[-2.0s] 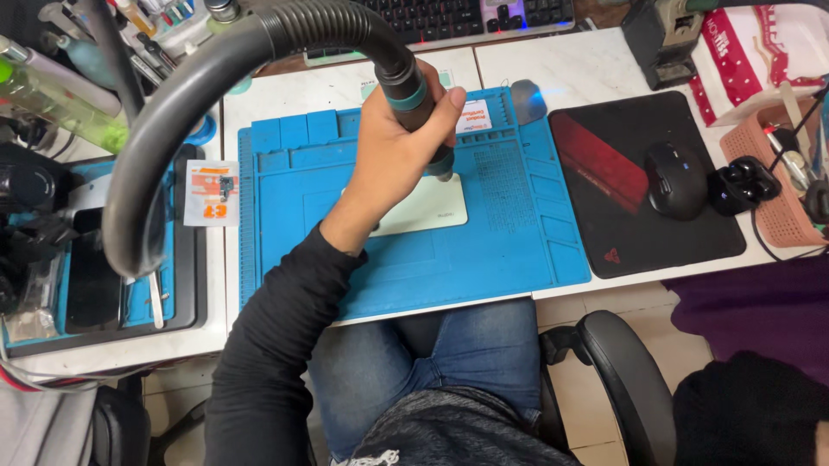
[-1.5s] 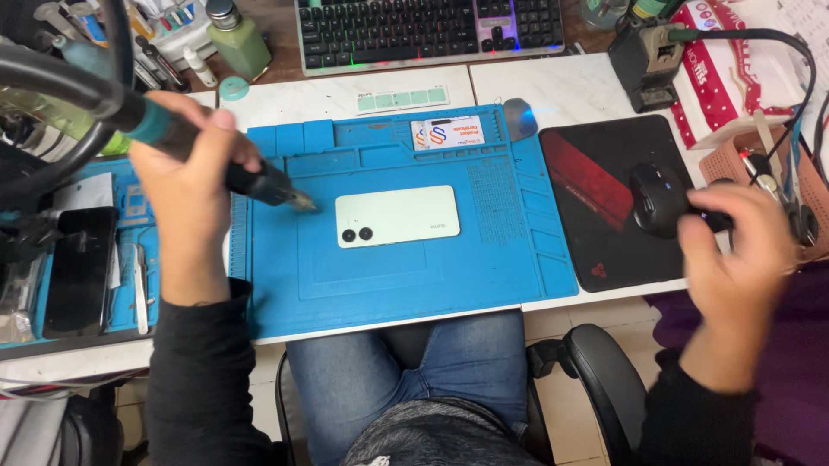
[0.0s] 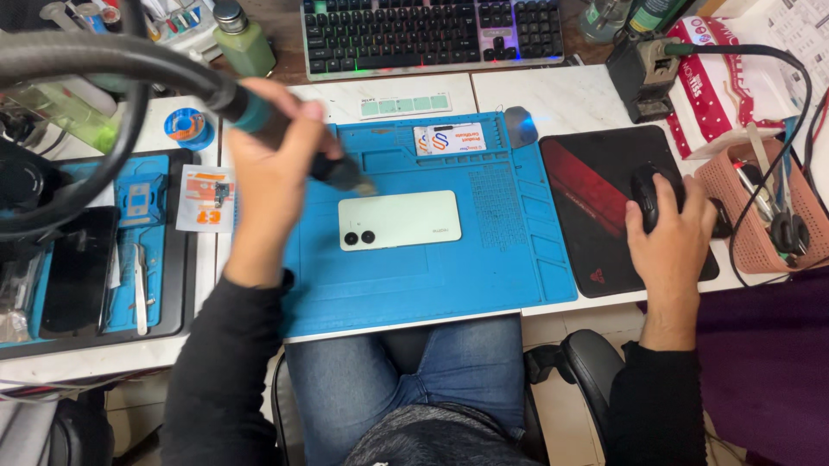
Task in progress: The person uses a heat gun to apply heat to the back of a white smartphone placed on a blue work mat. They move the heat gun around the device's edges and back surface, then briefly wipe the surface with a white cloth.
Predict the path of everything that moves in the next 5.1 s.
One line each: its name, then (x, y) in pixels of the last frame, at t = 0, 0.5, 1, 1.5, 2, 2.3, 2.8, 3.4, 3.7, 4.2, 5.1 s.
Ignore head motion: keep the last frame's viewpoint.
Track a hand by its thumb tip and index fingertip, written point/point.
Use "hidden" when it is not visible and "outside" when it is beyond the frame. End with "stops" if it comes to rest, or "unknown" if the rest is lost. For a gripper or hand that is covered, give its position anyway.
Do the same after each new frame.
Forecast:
black heat gun with teal ring and hose: (288, 137) (361, 142) (290, 133) (321, 156) (343, 131) (427, 150) (301, 144) (389, 161) (359, 161) (322, 127) (391, 161)
black computer mouse: (657, 198) (649, 210) (657, 214) (657, 217) (656, 218) (650, 212) (644, 205) (636, 204) stops
left hand: (318, 109)/(294, 112) (396, 124)/(374, 123) (324, 104)/(298, 108) (361, 134)/(340, 137) (384, 111)/(361, 110) (470, 140)/(447, 142) (346, 124)/(324, 127) (424, 137)/(400, 136) (403, 143)/(380, 149) (363, 103)/(343, 108) (432, 150)/(409, 152)
right hand: (635, 207)/(655, 182) (630, 212)/(639, 189) (638, 216)/(647, 197) (639, 222)/(647, 203) (639, 223)/(647, 204) (640, 220)/(652, 200) (629, 211)/(645, 191) (624, 213)/(641, 184) (623, 215)/(641, 185) (620, 215)/(634, 185) (620, 217)/(631, 188)

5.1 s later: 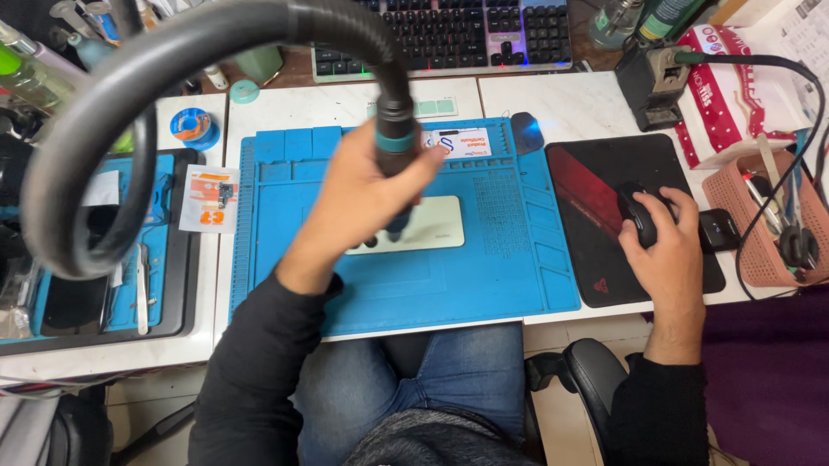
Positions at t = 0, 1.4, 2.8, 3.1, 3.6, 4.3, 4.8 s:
black heat gun with teal ring and hose: (396, 166) (332, 139) (358, 133) (432, 153) (387, 184) (304, 128) (432, 127)
black computer mouse: (642, 216) (653, 202) (632, 216) stops
left hand: (438, 155)/(414, 157) (377, 124)/(357, 125) (393, 107)/(372, 111) (469, 138)/(449, 139) (428, 170)/(408, 176) (334, 97)/(314, 103) (474, 112)/(455, 110)
right hand: (626, 225)/(638, 196) (626, 214)/(650, 182) (611, 229)/(625, 202) (612, 229)/(628, 199) (613, 229)/(628, 200) (617, 221)/(626, 193) (612, 221)/(628, 189)

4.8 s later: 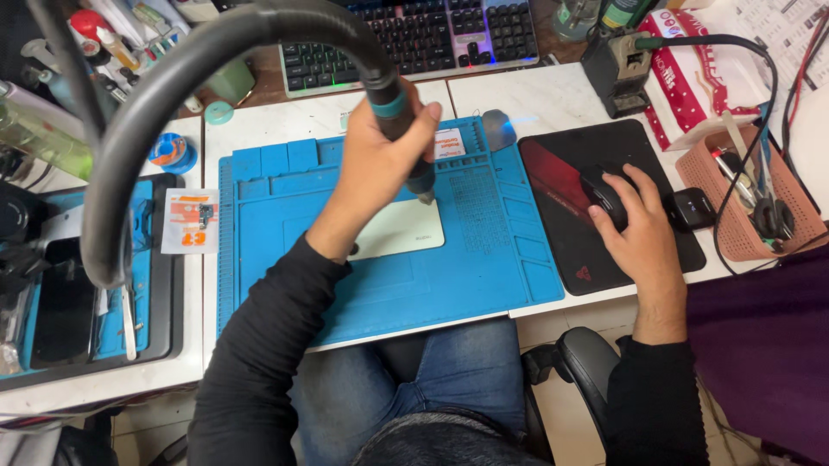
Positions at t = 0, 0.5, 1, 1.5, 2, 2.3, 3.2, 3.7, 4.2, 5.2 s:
black heat gun with teal ring and hose: (400, 132) (433, 195) (269, 215) (228, 159) (342, 138) (426, 166) (260, 165) (392, 149) (403, 201) (272, 149)
left hand: (439, 113)/(421, 114) (476, 186)/(451, 193) (305, 190)/(282, 191) (251, 124)/(229, 130) (377, 113)/(360, 113) (464, 150)/(444, 153) (294, 140)/(269, 143) (430, 133)/(411, 133) (443, 193)/(422, 192) (300, 118)/(280, 126)

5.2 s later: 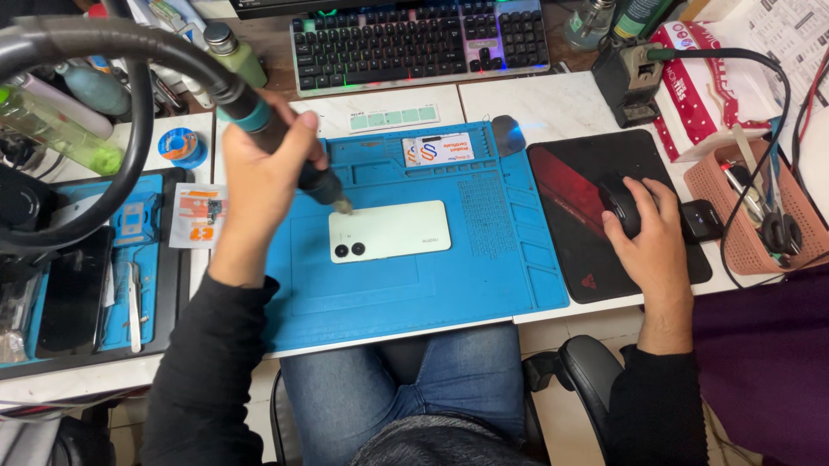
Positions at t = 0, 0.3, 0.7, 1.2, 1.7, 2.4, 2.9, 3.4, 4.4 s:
black heat gun with teal ring and hose: (285, 148) (373, 144) (436, 189) (311, 215) (280, 151) (382, 184) (207, 188) (326, 155) (268, 192)
black computer mouse: (623, 206) (633, 205) (631, 205) (628, 208) (629, 206) (624, 207) (646, 171) (627, 160) (642, 170)
left hand: (314, 118)/(293, 125) (405, 121)/(387, 121) (479, 175)/(454, 180) (349, 195)/(328, 190) (309, 125)/(287, 130) (418, 166)/(395, 164) (228, 149)/(205, 162) (353, 130)/(335, 131) (307, 167)/(284, 169)
right hand: (607, 216)/(628, 181) (617, 214)/(640, 179) (618, 214)/(637, 181) (616, 217)/(633, 183) (617, 215)/(640, 184) (605, 215)/(624, 184) (628, 177)/(640, 154) (584, 162)/(595, 136) (450, 252)/(435, 198)

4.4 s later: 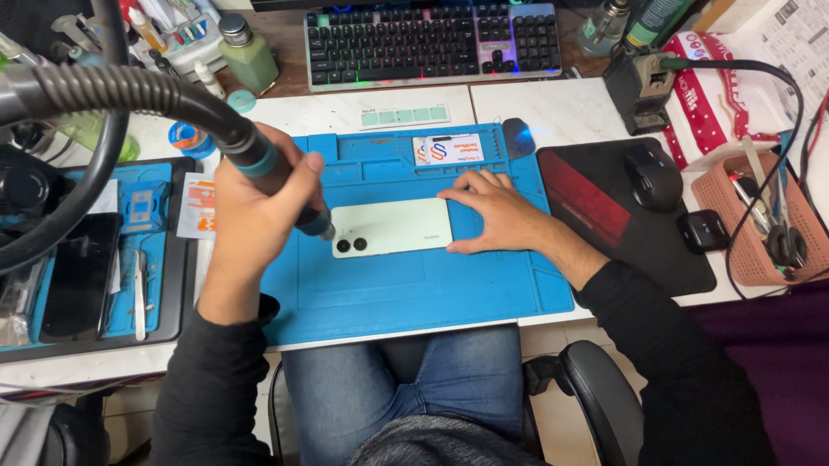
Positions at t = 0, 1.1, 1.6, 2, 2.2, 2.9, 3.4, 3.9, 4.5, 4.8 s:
black heat gun with teal ring and hose: (280, 185) (428, 202) (311, 204) (286, 171) (306, 167) (439, 178) (378, 228) (256, 207) (374, 161) (440, 163)
white smartphone: (391, 227) (364, 220) (364, 220) (357, 221) (361, 222) (392, 233) stops
left hand: (320, 162)/(297, 162) (470, 192)/(446, 192) (352, 180)/(328, 184) (324, 146)/(300, 152) (347, 144)/(324, 151) (483, 167)/(460, 174) (420, 220)/(395, 219) (291, 183)/(266, 190) (414, 140)/(393, 147) (484, 150)/(463, 153)
right hand: (455, 252)/(442, 199) (504, 175)/(506, 156) (471, 239)/(469, 189) (448, 268)/(440, 208) (448, 272)/(440, 214) (507, 159)/(512, 161) (502, 163)/(506, 165) stops

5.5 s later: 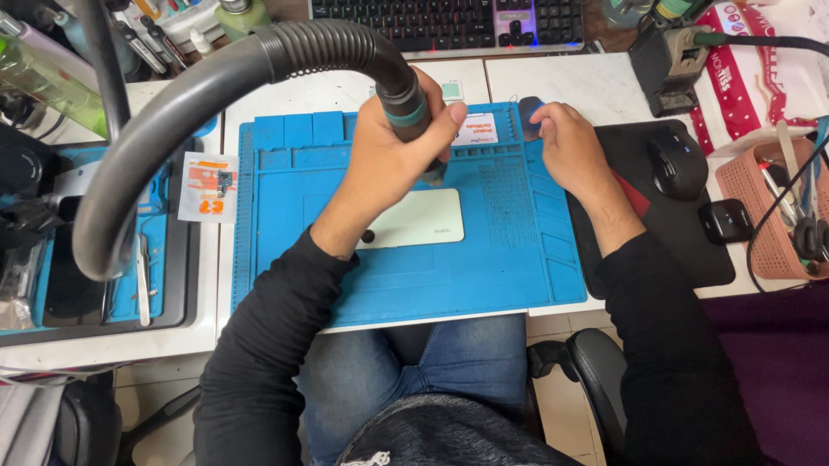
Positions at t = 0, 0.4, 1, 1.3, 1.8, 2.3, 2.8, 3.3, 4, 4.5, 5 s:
black heat gun with teal ring and hose: (414, 132) (411, 150) (455, 186) (423, 144) (465, 183) (424, 134) (467, 178) (421, 183) (312, 132) (371, 121) (458, 147)
left hand: (467, 112)/(442, 117) (461, 135)/(437, 141) (504, 186)/(475, 185) (477, 132)/(448, 137) (517, 183)/(483, 183) (479, 120)/(451, 129) (519, 176)/(490, 179) (471, 181)/(443, 186) (366, 113)/(338, 126) (416, 90)/(393, 96) (507, 130)/(482, 133)
right hand: (542, 115)/(534, 114) (542, 118)/(534, 118) (542, 117)/(532, 117) (540, 117)/(532, 117) (542, 117)/(533, 116) (541, 117)/(533, 118) (541, 118)/(532, 117) (536, 128)/(535, 121) (536, 129)/(539, 119) stops

